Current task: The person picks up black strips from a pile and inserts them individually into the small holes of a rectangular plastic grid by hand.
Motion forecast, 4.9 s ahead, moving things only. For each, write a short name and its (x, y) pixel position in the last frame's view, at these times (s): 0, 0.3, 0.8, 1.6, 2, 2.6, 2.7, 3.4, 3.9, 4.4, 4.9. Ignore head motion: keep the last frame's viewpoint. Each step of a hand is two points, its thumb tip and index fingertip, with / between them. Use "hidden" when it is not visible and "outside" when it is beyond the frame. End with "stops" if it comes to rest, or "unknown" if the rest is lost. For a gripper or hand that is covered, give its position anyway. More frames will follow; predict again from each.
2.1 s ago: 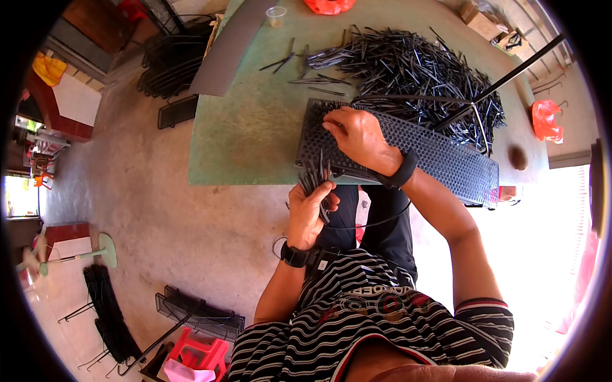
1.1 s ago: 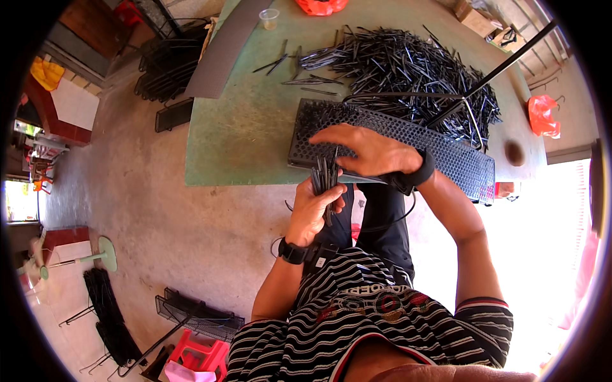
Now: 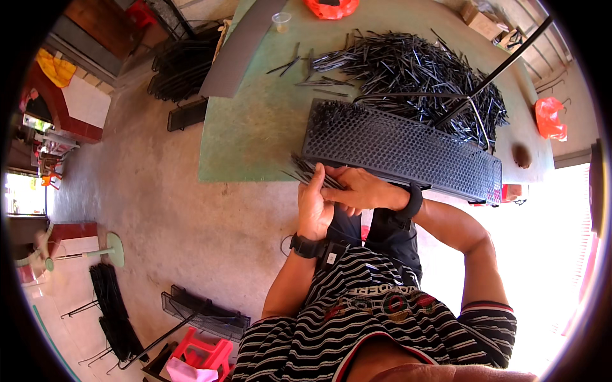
bundle of black strips: (317, 175) (308, 165) (315, 177) (304, 177) (299, 177) (297, 179) (298, 178) (300, 175) (304, 173) (308, 175) (301, 178)
left hand: (318, 166)/(330, 165) (323, 162)/(323, 153) (331, 179)/(333, 175) (321, 178)/(321, 175) (318, 177)/(317, 172) (315, 177)/(312, 171) (316, 177)/(313, 171) (317, 169)/(315, 165) (319, 169)/(319, 165) (323, 173)/(323, 169) (316, 179)/(317, 173)
right hand: (327, 195)/(335, 195) (332, 207)/(347, 209) (329, 152)/(328, 160) (338, 116)/(338, 107) (327, 121)/(325, 117) (323, 127)/(326, 124) (318, 128)/(321, 125) (325, 137)/(324, 137) (325, 156)/(324, 155) (332, 163)/(333, 151) (340, 130)/(340, 124)

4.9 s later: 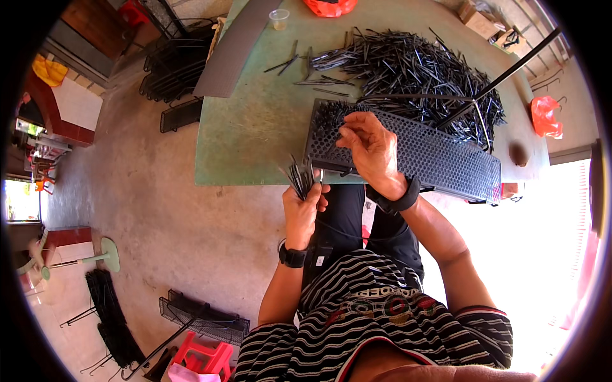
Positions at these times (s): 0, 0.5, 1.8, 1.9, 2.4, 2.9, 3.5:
bundle of black strips: (302, 181) (296, 185) (295, 185) (295, 186) (314, 176) (314, 173) (323, 176)
single black strip: hidden hidden hidden hidden (345, 153) (352, 111) hidden
left hand: (319, 183)/(319, 176) (311, 185)/(314, 180) (312, 182)/(312, 182) (312, 183)/(312, 181) (331, 174)/(330, 169) (329, 171)/(328, 165) (333, 167)/(334, 162)
right hand: (344, 132)/(344, 126) (331, 127)/(330, 120) (321, 130)/(321, 124) (320, 135)/(319, 131) (355, 135)/(354, 132) (358, 113)/(357, 107) (356, 192)/(348, 182)

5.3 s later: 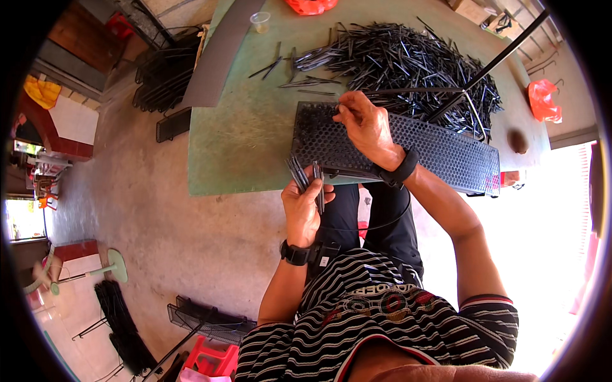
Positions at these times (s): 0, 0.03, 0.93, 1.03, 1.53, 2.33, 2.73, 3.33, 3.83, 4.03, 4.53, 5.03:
bundle of black strips: (306, 180) (306, 180) (297, 187) (294, 187) (293, 186) (301, 175) (308, 175) (304, 177) (310, 175) (309, 174) (308, 174) (311, 178)
single black strip: hidden hidden hidden hidden hidden hidden (323, 172) (321, 128) hidden hidden hidden hidden
single black strip: hidden hidden hidden hidden hidden hidden hidden hidden (322, 169) (324, 171) (319, 123) hidden
left hand: (319, 179)/(315, 170) (318, 179)/(315, 170) (307, 183)/(304, 176) (305, 182)/(301, 176) (304, 180)/(302, 173) (312, 179)/(312, 171) (317, 177)/(318, 172) (311, 179)/(312, 173) (321, 178)/(318, 168) (319, 176)/(317, 167) (314, 178)/(315, 173) (314, 177)/(316, 172)
right hand: (343, 109)/(342, 103) (342, 110)/(341, 104) (317, 132)/(316, 120) (311, 135)/(310, 123) (309, 161)/(311, 154) (327, 119)/(328, 114) (326, 153)/(326, 149) (325, 125)/(327, 122) (326, 148)/(325, 145) (326, 147)/(325, 145) (322, 122)/(325, 116) (316, 158)/(319, 158)

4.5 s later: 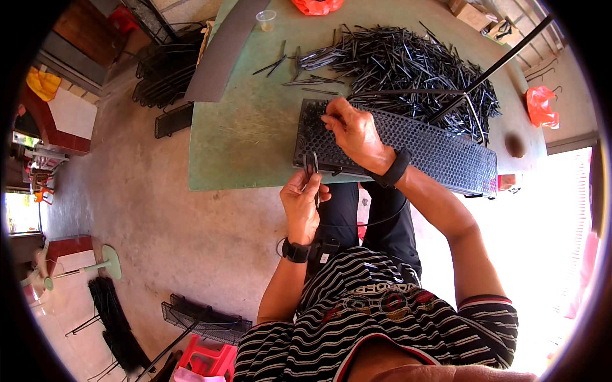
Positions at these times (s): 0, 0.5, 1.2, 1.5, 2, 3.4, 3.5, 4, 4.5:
bundle of black strips: (311, 171) (314, 175) (323, 184) (317, 182) (316, 181) (320, 167) (321, 168) hidden hidden
single black strip: hidden (323, 182) (334, 127) (322, 123) hidden hidden hidden hidden hidden
single black strip: hidden hidden hidden hidden hidden hidden hidden (357, 158) (375, 103)
left hand: (317, 175)/(318, 170) (318, 174)/(319, 169) (321, 182)/(324, 179) (315, 180)/(317, 177) (312, 179)/(314, 175) (322, 172)/(325, 166) (323, 173)/(326, 168) (349, 178)/(355, 174) (334, 180)/(340, 173)
right hand: (328, 119)/(330, 113) (320, 154)/(323, 155) (339, 107)/(340, 109) (326, 120)/(325, 114) (325, 135)/(323, 127) (341, 111)/(339, 107) (339, 115)/(339, 108) (361, 142)/(357, 140) (369, 107)/(369, 99)

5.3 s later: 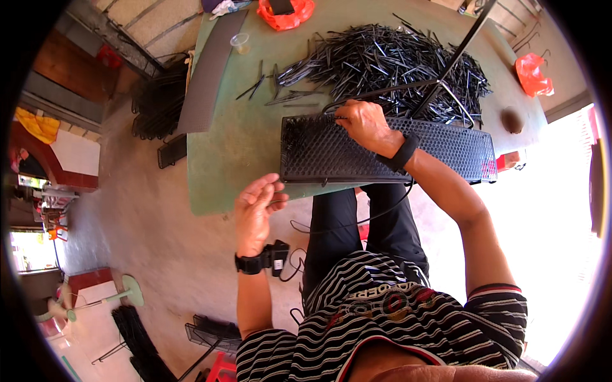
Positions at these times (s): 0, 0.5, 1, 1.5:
left hand: (269, 186)/(273, 177) (89, 108)/(94, 98) (296, 92)/(279, 61) (296, 87)/(288, 78)
right hand: (341, 122)/(341, 115) (421, 164)/(414, 156) (422, 187)/(418, 180) (416, 181)/(412, 173)

